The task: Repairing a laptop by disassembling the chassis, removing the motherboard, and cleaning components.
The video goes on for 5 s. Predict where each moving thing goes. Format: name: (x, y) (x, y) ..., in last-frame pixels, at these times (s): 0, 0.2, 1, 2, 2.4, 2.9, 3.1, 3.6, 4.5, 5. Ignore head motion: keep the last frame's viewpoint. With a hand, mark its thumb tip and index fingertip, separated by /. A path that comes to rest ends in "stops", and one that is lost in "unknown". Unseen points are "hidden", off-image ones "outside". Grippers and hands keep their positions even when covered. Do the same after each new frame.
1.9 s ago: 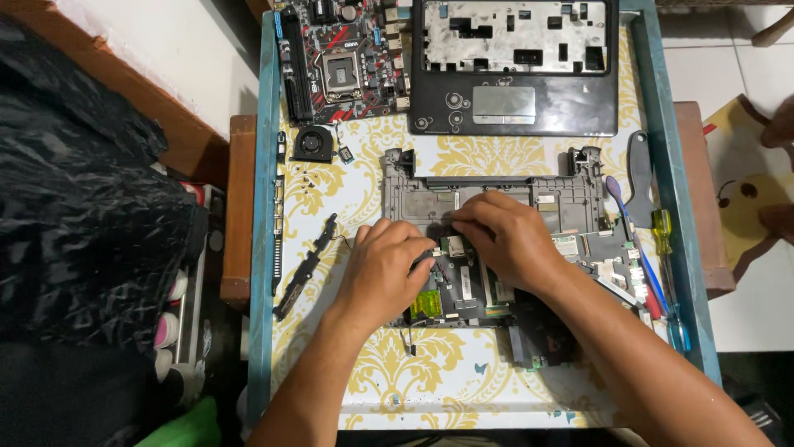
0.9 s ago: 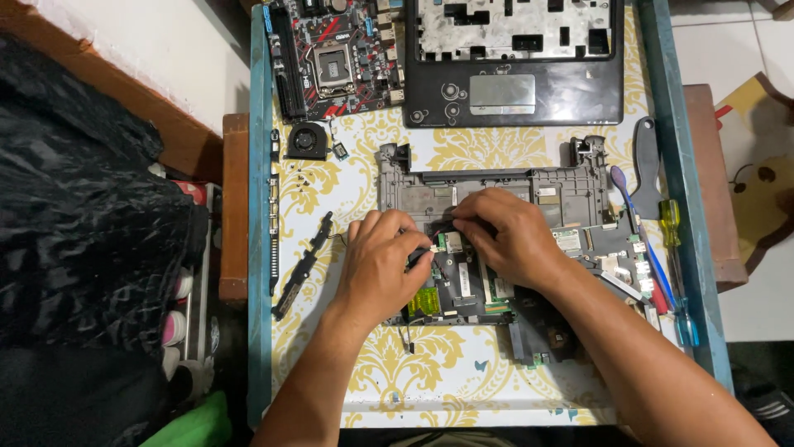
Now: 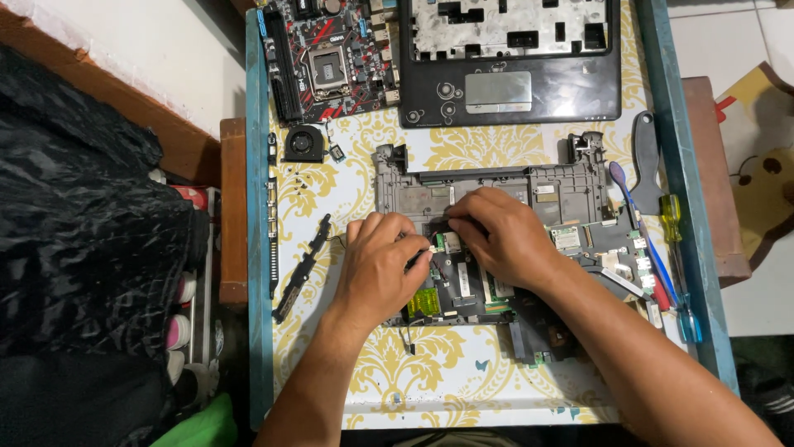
power jack cable with red and black wires: (437, 223) (437, 224) (437, 227) (440, 236) (434, 223) (410, 227) (410, 227) hidden hidden hidden
left hand: (430, 251)/(425, 248) (430, 251)/(427, 248) (430, 252)/(424, 246) (432, 249)/(435, 243) (434, 256)/(437, 241) (423, 257)/(412, 253) (424, 256)/(410, 256) (424, 255)/(408, 257) (427, 250)/(413, 254) (425, 254)/(415, 250)
right hand: (457, 224)/(454, 219) (457, 225)/(454, 220) (452, 225)/(451, 221) (440, 239)/(441, 208) (445, 234)/(442, 208) (425, 235)/(419, 220) (422, 237)/(415, 219) (421, 237)/(412, 217) (421, 237)/(413, 211) (430, 236)/(411, 209)

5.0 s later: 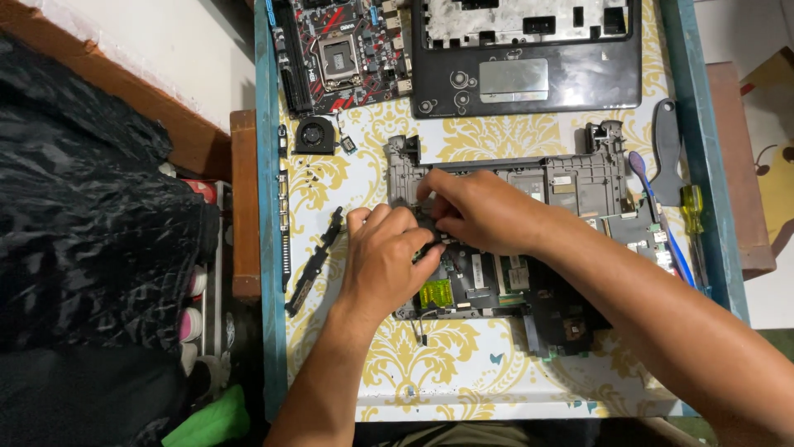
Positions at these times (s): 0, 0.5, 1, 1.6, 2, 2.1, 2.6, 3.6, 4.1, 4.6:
right hand: (445, 226)/(426, 199) (444, 227)/(420, 200) (444, 225)/(415, 204) (447, 231)/(417, 208) (448, 233)/(405, 204) (448, 236)/(408, 209) (454, 231)/(430, 222) (458, 251)/(460, 244) (468, 256)/(465, 240) (512, 361)/(518, 292)

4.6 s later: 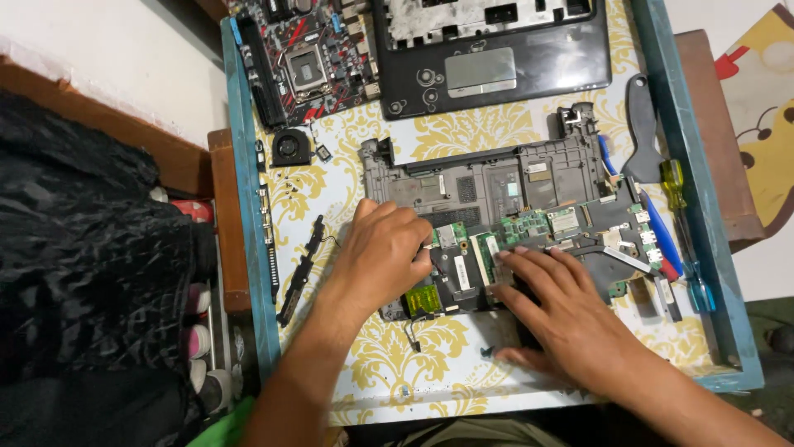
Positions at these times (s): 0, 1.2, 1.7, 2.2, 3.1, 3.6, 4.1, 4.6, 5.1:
laptop motherboard with black film: (517, 260) (530, 258) (539, 259) (530, 259) (646, 230) (548, 121) (492, 192) (504, 212) (503, 216)
power jack cable with red and black wires: hidden hidden (413, 238) (413, 238) (445, 184) (515, 160) (566, 142) (605, 129) (600, 136)
left hand: (421, 247)/(417, 248) (422, 245)/(421, 243) (415, 243)/(406, 239) (399, 269)/(390, 271) (424, 222)/(380, 163) (418, 248)/(435, 255) (355, 193)/(381, 183) (401, 213)/(385, 197) (404, 217)/(385, 199)
right hand: (496, 355)/(496, 285) (501, 348)/(499, 277) (542, 308)/(560, 249) (647, 250)/(679, 219) outside (498, 357)/(483, 310) (672, 168)/(662, 144) (632, 203)/(635, 183) (630, 215)/(631, 192)

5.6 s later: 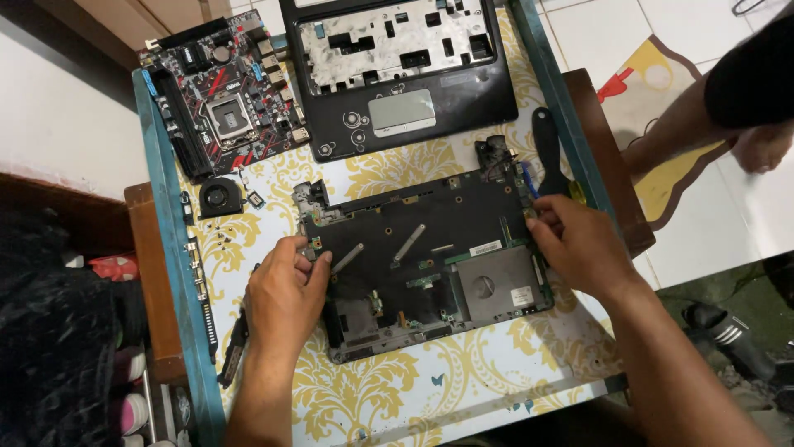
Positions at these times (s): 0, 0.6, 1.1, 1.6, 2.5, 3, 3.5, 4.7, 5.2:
laptop motherboard with black film: (423, 246) (420, 245) (418, 246) (430, 240) (419, 247) (421, 248) (423, 252) (471, 233) (431, 257)
blue and purple toothbrush: (531, 187) (531, 187) (531, 187) (531, 187) (531, 187) (531, 187) (531, 187) (610, 205) (559, 185)
left hand: (329, 260)/(307, 246) (301, 261)/(299, 252) (297, 257)/(297, 251) (401, 231)/(396, 216) (495, 159)/(505, 145) (493, 161)/(502, 152) (495, 159)/(501, 154) (582, 168)/(579, 160) (518, 197)/(525, 177)
right hand: (534, 229)/(535, 209) (533, 224)/(534, 193) (523, 228)/(530, 192) (524, 226)/(530, 195) (519, 225)/(525, 196) (518, 226)/(521, 198) (516, 231)/(520, 201) (620, 221)/(635, 214) (565, 214)/(567, 196)

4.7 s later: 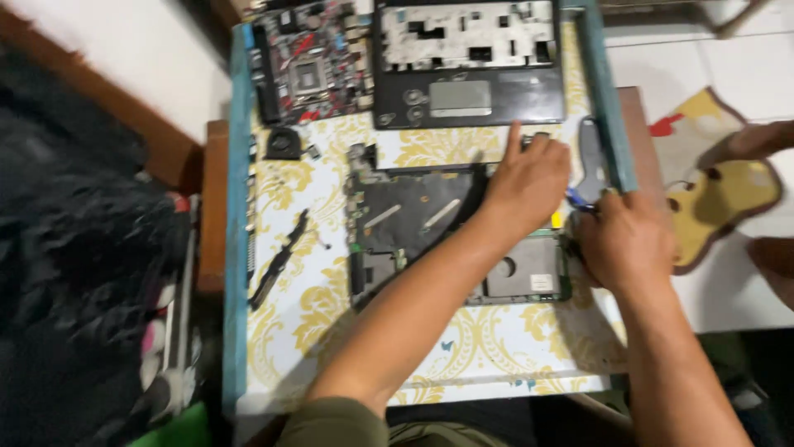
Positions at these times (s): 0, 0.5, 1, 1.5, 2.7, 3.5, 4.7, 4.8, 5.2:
laptop motherboard with black film: (457, 223) (418, 243) (411, 252) stops
blue and purple toothbrush: (583, 204) (537, 182) (547, 260) (553, 306) (567, 225) stops
left hand: (557, 167)/(556, 160) (500, 190)/(507, 173) (496, 181)/(507, 170) (498, 187)/(500, 177) (506, 321)/(520, 278) (511, 323)/(523, 267) stops
right hand: (591, 217)/(605, 212) (541, 207)/(544, 191) (557, 282)/(555, 267) (569, 329)/(566, 311) (534, 272)/(538, 266) (538, 267)/(546, 264) stops

